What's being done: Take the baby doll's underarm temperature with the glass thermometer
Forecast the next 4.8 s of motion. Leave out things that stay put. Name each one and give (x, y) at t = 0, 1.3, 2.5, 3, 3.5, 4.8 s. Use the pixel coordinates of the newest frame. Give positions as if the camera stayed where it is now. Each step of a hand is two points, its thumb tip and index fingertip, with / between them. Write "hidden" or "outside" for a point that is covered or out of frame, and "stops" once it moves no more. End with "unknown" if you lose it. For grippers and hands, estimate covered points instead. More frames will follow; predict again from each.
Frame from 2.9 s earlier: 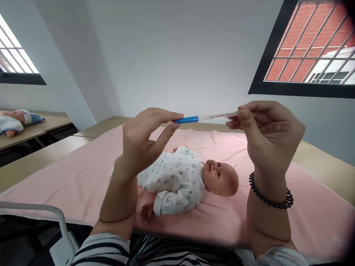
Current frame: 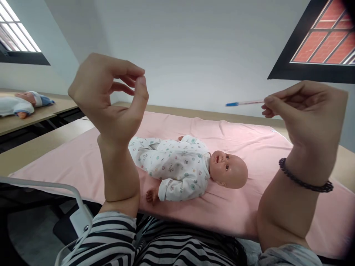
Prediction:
glass thermometer with blue tip: (246, 103) (213, 103) (213, 141) (208, 142) stops
left hand: (140, 85)/(146, 72) (182, 101)/(186, 100) (198, 157)/(197, 156) (197, 156)/(197, 154) (197, 156)/(200, 155) (193, 144)/(194, 147)
right hand: (280, 110)/(283, 97) (251, 108)/(252, 108) (224, 145)/(224, 142) (216, 148)/(211, 141) (214, 158)/(207, 161) (217, 158)/(200, 139)

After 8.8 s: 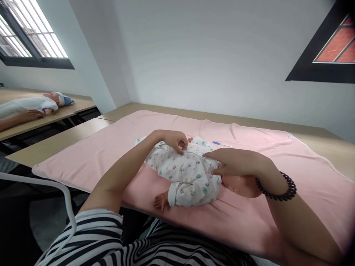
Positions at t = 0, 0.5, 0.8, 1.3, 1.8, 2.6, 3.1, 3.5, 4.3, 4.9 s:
white patterned baby onesie: (183, 166) (182, 169) (182, 169) (182, 168) (182, 167) (181, 170) (181, 173) (181, 173) (179, 169) (181, 169)
left hand: (181, 155)/(181, 153) (183, 156)/(180, 156) (184, 156)/(179, 156) (183, 156)/(179, 156) (182, 155)/(180, 156) (172, 163)/(172, 163) (154, 182)/(156, 180) (167, 160)/(170, 159) (170, 143)/(175, 144) (178, 139)/(182, 139)

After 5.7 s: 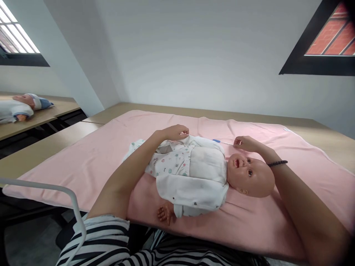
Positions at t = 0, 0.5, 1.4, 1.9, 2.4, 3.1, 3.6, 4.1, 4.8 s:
glass thermometer with blue tip: (224, 143) (228, 127) (223, 141) (215, 142) (218, 148) (220, 146) (220, 144) (218, 150) hidden
left hand: (188, 136)/(187, 138) (188, 136)/(191, 137) (190, 139)/(195, 137) (192, 138)/(195, 135) (193, 137)/(195, 136) (193, 134)/(193, 136) stops
right hand: (236, 146)/(236, 147) (244, 124)/(246, 126) (235, 134)/(238, 136) (229, 138)/(234, 139) (224, 152)/(226, 151) (223, 154)/(221, 153) (229, 145)/(226, 143) (223, 154)/(220, 152) (221, 154)/(219, 151)

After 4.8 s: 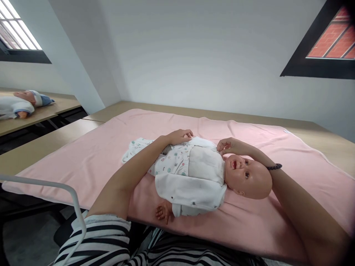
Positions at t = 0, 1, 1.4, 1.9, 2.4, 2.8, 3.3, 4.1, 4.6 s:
glass thermometer with blue tip: hidden (214, 141) (209, 142) (217, 150) hidden hidden hidden hidden hidden
left hand: (191, 139)/(193, 138) (192, 135)/(191, 140) (193, 142)/(189, 139) (193, 137)/(186, 140) (193, 137)/(190, 141) (194, 138)/(193, 139) (190, 133)/(185, 139) (182, 140)/(184, 138) (176, 134)/(185, 122)
right hand: (220, 154)/(219, 152) (222, 142)/(221, 141) (224, 143)/(226, 142) (221, 153)/(221, 152) (221, 155)/(213, 154) (222, 153)/(217, 155) (223, 150)/(213, 143) (227, 144)/(216, 139) (230, 148)/(218, 143)

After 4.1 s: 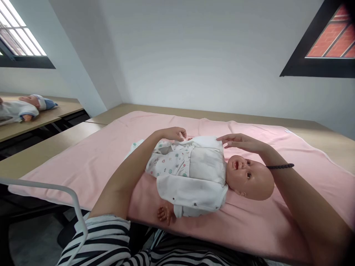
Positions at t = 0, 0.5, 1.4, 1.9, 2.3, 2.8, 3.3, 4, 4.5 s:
left hand: (183, 141)/(185, 139) (177, 135)/(185, 123) (168, 152)/(175, 154) (169, 188)/(169, 180) (181, 207)/(193, 212) unknown
right hand: (227, 145)/(217, 140) (231, 149)/(219, 144) (235, 163)/(221, 162) (230, 194)/(229, 191) unknown

